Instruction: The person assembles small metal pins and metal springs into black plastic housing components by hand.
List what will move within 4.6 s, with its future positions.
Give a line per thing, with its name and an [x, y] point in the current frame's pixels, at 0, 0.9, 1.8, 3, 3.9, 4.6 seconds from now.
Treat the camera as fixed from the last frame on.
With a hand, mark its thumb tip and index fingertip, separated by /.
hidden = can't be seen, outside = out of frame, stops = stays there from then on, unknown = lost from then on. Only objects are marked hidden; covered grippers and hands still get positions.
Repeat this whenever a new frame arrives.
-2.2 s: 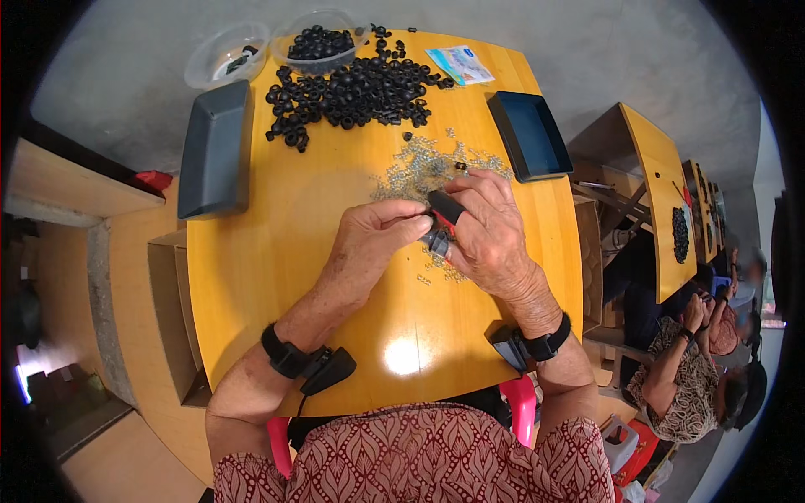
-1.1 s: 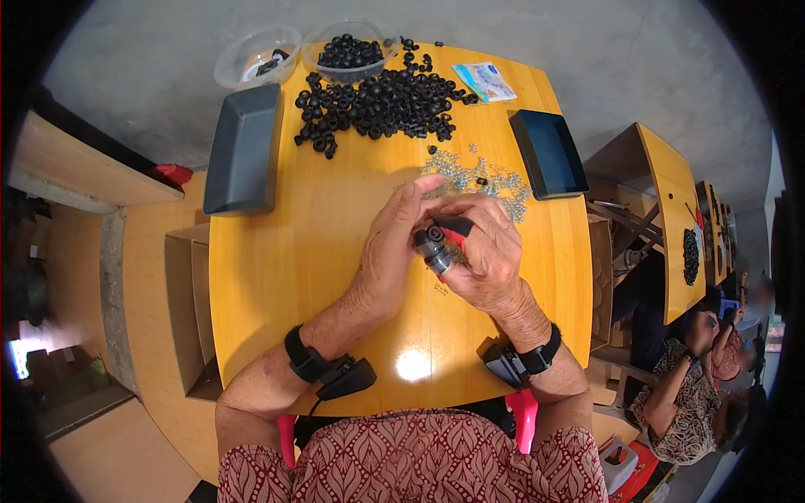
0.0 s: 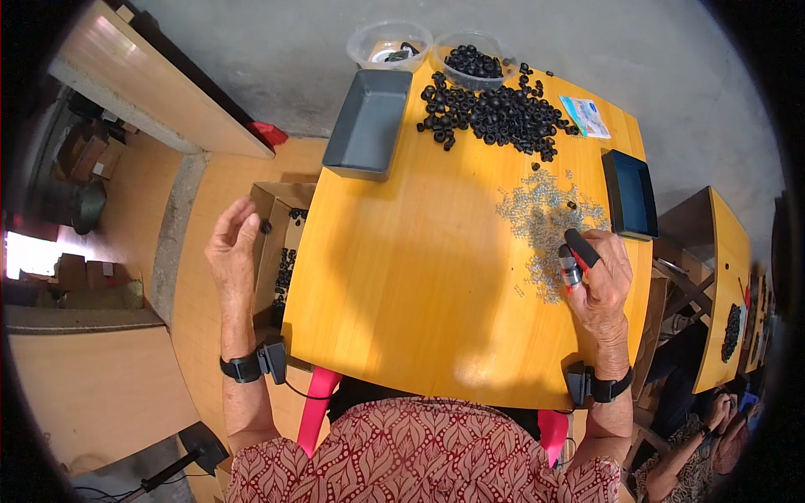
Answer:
left hand: [250, 212]/[248, 198] outside unknown
right hand: [570, 257]/[573, 240] [577, 279]/[584, 265] [575, 275]/[583, 262] [595, 236]/[598, 217] [549, 213]/[554, 207] [561, 175]/[565, 157]

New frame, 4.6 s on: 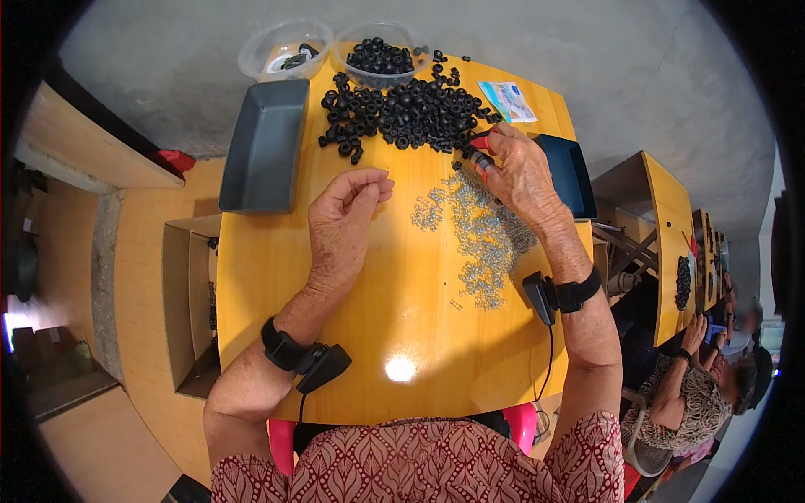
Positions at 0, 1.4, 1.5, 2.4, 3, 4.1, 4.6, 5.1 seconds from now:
black plastic housing: hidden hidden hidden hidden [398, 143] [413, 201] [432, 214] [436, 221]
left hand: [374, 185]/[383, 176] [370, 185]/[381, 176] [371, 184]/[382, 175] [375, 184]/[384, 175] [377, 183]/[386, 174] [399, 194]/[404, 186] [420, 214]/[423, 204] [423, 217]/[427, 211]
right hand: [483, 166]/[486, 147] [462, 162]/[469, 152] [460, 161]/[469, 151] [417, 166]/[419, 149] [413, 160]/[410, 145] [425, 216]/[412, 187] [442, 234]/[442, 203] [450, 242]/[451, 215]

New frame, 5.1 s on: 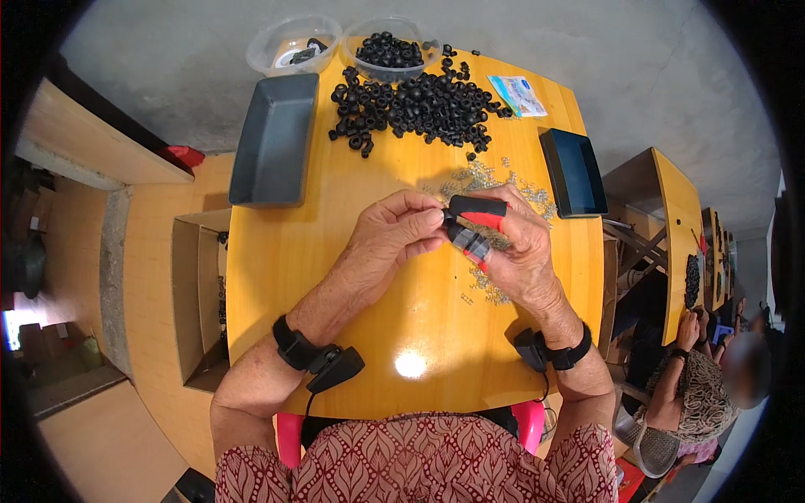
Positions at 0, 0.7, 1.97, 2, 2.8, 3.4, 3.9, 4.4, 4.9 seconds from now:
black plastic housing: [447, 216] [451, 225] [432, 204] [428, 202] [396, 169] [419, 187] [447, 213] [443, 211] [453, 218]
left hand: [433, 212]/[437, 206] [439, 219]/[449, 219] [424, 205]/[434, 199] [416, 198]/[427, 191] [383, 175]/[387, 162] [405, 188]/[414, 176] [433, 214]/[443, 204] [433, 211]/[442, 201] [442, 222]/[452, 208]
right hand: [460, 238]/[461, 210] [459, 245]/[463, 220] [499, 226]/[502, 196] [505, 220]/[507, 191] [450, 188]/[453, 174] [459, 184]/[461, 168] [468, 219]/[472, 200] [485, 212]/[490, 195] [465, 235]/[469, 213]

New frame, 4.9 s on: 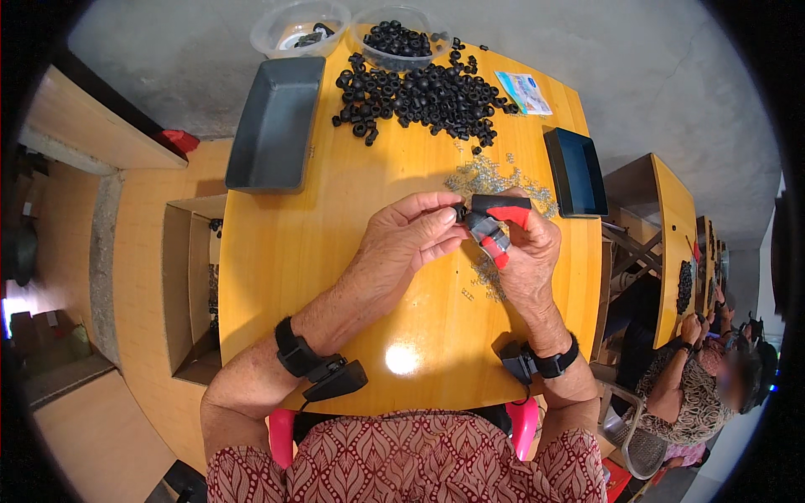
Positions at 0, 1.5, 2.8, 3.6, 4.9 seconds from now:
black plastic housing: [459, 211] [404, 169] hidden [414, 166] [450, 206]
small black plastic insert: [477, 150] [477, 150] [476, 144] hidden [471, 215]
left hand: [448, 214]/[458, 201] [392, 173]/[399, 159] unknown
right hand: [471, 229]/[477, 207] [540, 204]/[544, 191] [479, 150]/[490, 139] [461, 252]/[461, 238] [469, 234]/[476, 204]

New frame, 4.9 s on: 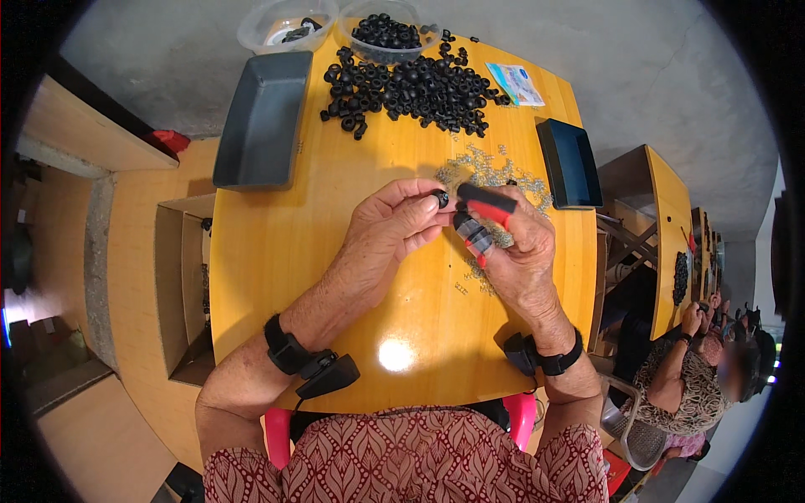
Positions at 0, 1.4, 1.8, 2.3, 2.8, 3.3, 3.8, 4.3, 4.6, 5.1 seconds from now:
black plastic housing: [440, 199] [441, 204] [442, 204] [442, 204] [442, 202] [443, 209] [461, 222] [462, 228] [462, 230] [459, 237]
small black plastic insert: [462, 207] [450, 219] [450, 217] [451, 219] [449, 218] [454, 220] hidden hidden hidden hidden
left hand: [429, 202]/[437, 190] [436, 210]/[440, 193] [437, 213]/[441, 194] [440, 215]/[443, 198] [437, 211]/[440, 194] [439, 217]/[442, 199] [455, 230]/[463, 211] [455, 232]/[463, 216] [457, 234]/[463, 220] [455, 241]/[467, 228]
right hand: [460, 227]/[467, 197] [454, 236]/[460, 218] [461, 240]/[464, 216] [461, 240]/[465, 214] [461, 243]/[465, 220] [464, 244]/[471, 223] [485, 242]/[492, 220] [487, 245]/[490, 227] [490, 248]/[488, 229] [492, 256]/[491, 239]

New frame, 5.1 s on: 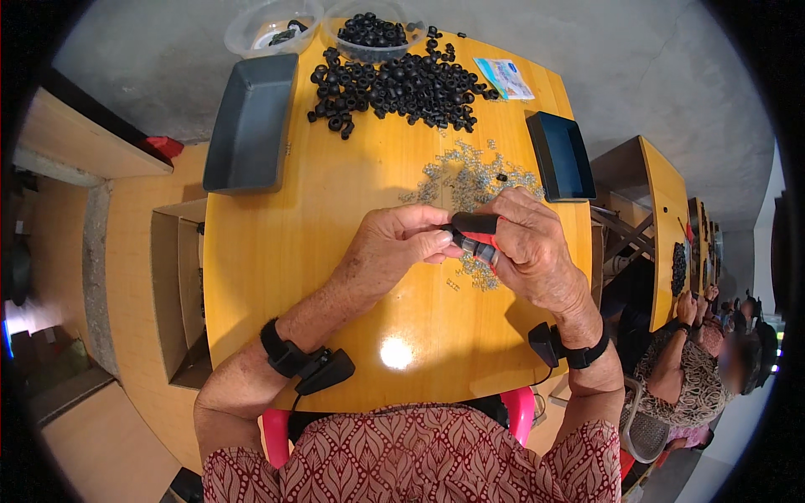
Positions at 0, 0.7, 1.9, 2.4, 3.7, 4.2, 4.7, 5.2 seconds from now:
black plastic housing: [449, 233] [446, 232] [443, 230] [451, 233] [457, 250] [454, 254] [465, 265] [475, 284]
left hand: [446, 237]/[457, 223] [440, 228]/[450, 229] [439, 231]/[445, 228] [446, 229]/[454, 230] [450, 230]/[459, 241] [450, 251]/[456, 253] [458, 261]/[460, 258] [467, 288]/[471, 273]
right hand: [484, 251]/[481, 233] [454, 256]/[455, 226] [452, 256]/[466, 238] [458, 253]/[467, 220] [457, 261]/[479, 249] [457, 268]/[473, 264] [467, 283]/[489, 277] [476, 299]/[503, 300]

